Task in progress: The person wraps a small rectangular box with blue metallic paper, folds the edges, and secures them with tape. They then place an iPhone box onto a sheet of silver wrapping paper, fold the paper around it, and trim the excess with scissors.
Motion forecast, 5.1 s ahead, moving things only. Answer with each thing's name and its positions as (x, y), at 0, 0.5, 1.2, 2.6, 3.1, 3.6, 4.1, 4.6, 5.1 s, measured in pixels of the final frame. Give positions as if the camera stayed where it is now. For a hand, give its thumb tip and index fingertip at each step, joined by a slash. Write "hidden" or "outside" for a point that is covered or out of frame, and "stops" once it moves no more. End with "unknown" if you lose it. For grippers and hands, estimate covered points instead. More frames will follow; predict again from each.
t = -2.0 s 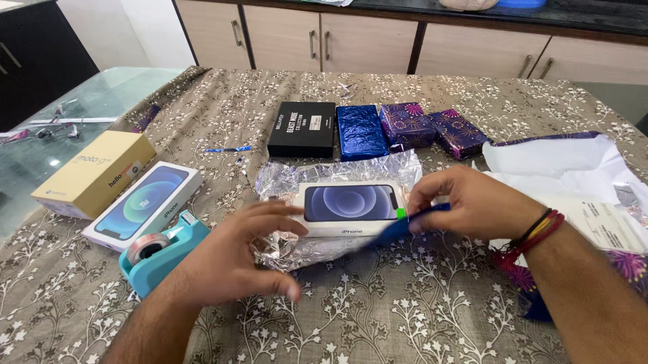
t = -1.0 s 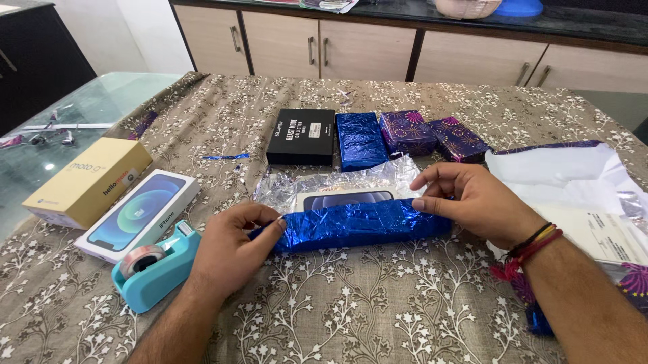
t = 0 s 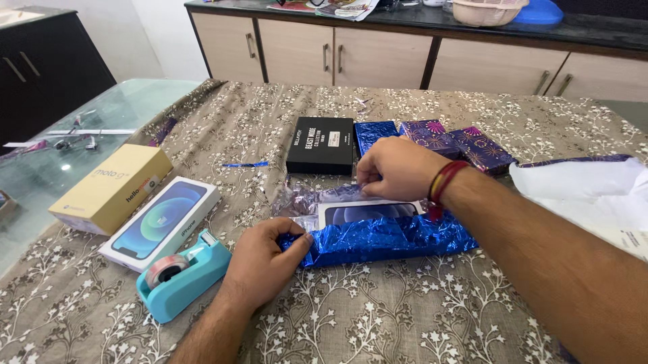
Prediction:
blue and silver foil wrapping sheet: (370, 231) (364, 239) (370, 233) (358, 244) (363, 239) (346, 250) (351, 237) (336, 247) (341, 249)
small orange-handled scissors: hidden hidden hidden (500, 234) (500, 234) (500, 234) (487, 225) (458, 263) (466, 270)
left hand: (308, 239)/(300, 238) (309, 242)/(300, 241) (305, 233)/(301, 245) (223, 221)/(212, 202) (296, 249)/(299, 215) (265, 246)/(279, 221) (288, 247)/(293, 221) (366, 287)/(374, 267) (402, 327)/(411, 290)
right hand: (370, 195)/(369, 188) (384, 228)/(370, 224) (427, 219)/(431, 200) (409, 268)/(404, 255) (421, 264)/(438, 211) (411, 263)/(418, 221) (496, 223)/(488, 213) (457, 244)/(458, 237) (463, 264)/(479, 263)

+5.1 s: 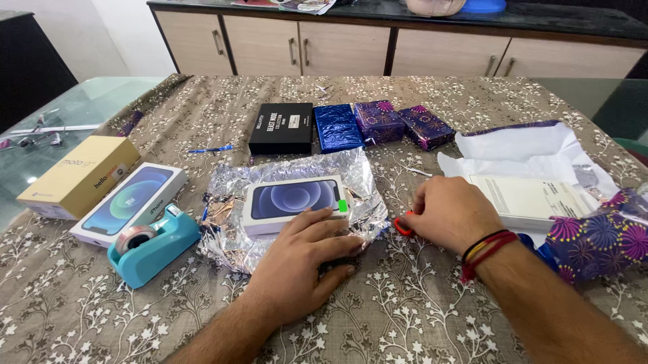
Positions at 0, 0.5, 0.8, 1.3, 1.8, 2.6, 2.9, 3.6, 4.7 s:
blue and silver foil wrapping sheet: (294, 212) (292, 211) (290, 211) (292, 211) (293, 210) (291, 207) (289, 197) (293, 206) (295, 206)
small orange-handled scissors: (403, 223) (430, 236) (420, 227) (401, 230) (403, 236) (403, 231) (422, 240) (413, 287) (403, 283)
left hand: (348, 274)/(356, 243) (363, 247)/(370, 235) (372, 243)/(376, 236) (374, 252)/(376, 247) (380, 253)/(380, 248) (373, 228)/(382, 239) (375, 228)/(380, 241) (384, 235)/(379, 256) (384, 235)/(383, 260)
right hand: (407, 223)/(421, 221) (434, 248)/(439, 236) (416, 228)/(413, 228) (394, 237)/(397, 227) (394, 240)/(393, 235) (394, 235)/(397, 226) (427, 224)/(416, 240) (400, 268)/(405, 307) (385, 271)/(387, 298)

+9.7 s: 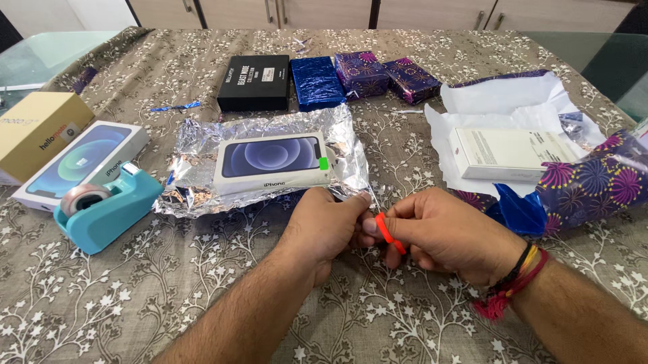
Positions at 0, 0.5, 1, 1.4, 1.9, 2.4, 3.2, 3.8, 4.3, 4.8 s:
small orange-handled scissors: (385, 226) (389, 229) (388, 224) (387, 219) (384, 214) (386, 207) (385, 204) (385, 202) (383, 197) (394, 176)
right hand: (369, 220)/(378, 247) (370, 230)/(373, 250) (372, 221)/(375, 242) (373, 211)/(383, 239) (370, 205)/(377, 231) (375, 200)/(380, 225) (373, 202)/(378, 223) (373, 198)/(381, 219) (373, 191)/(384, 214) (384, 160)/(390, 182)

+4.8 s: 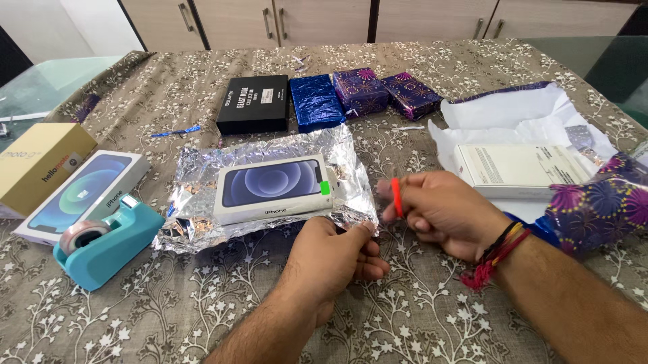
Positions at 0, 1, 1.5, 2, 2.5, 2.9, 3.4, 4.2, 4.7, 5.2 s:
blue and silver foil wrapping sheet: (268, 190) (259, 188) (263, 182) (265, 184) (269, 184) (275, 189) (275, 230) (256, 232) (260, 228) (259, 226)
white iPhone box with green sticker: (272, 187) (272, 187) (272, 187) (272, 187) (272, 187) (287, 184) (273, 224) (249, 219) stops
small orange-handled scissors: (396, 196) (371, 181) (357, 203) (354, 202) (395, 166) (392, 172) (391, 181) (393, 203) (395, 218) (393, 213)
short blue foil offcut: hidden hidden hidden (303, 123) (208, 109) stops
left hand: (369, 223)/(372, 244) (344, 151)/(344, 146) (354, 163)/(344, 169) (296, 119)/(296, 115) (306, 162)/(313, 148) (311, 227)/(307, 156) (319, 226)/(281, 188) (357, 212)/(352, 156) (338, 183)/(350, 171) (340, 173)/(346, 170)
right hand: (385, 181)/(392, 203) (359, 182)/(367, 171) (354, 215)/(373, 175) (347, 212)/(364, 180) (388, 152)/(398, 167) (384, 162)/(392, 167) (378, 181)/(387, 184) (382, 207)/(397, 204) (382, 222)/(398, 222) (385, 221)/(403, 213)

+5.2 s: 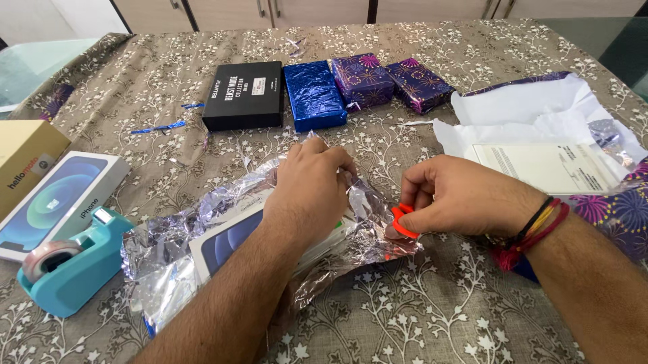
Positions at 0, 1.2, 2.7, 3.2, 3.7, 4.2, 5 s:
blue and silver foil wrapping sheet: (253, 241) (253, 242) (254, 240) (264, 238) (264, 238) (274, 235) (267, 230)
small orange-handled scissors: (401, 219) (394, 213) (389, 200) (398, 194) (400, 190) (403, 186) (373, 182)
left hand: (342, 175)/(348, 171) (341, 176)/(343, 174) (349, 172)/(352, 169) (286, 126)/(292, 125) (290, 126)/(280, 102) (325, 163)/(312, 147) (326, 151)/(324, 145)
right hand: (392, 229)/(412, 219) (387, 220)/(397, 217) (384, 220)/(391, 184) (391, 209)/(403, 184) (394, 201)/(407, 190) (399, 194)/(402, 191) (364, 198)/(371, 181)

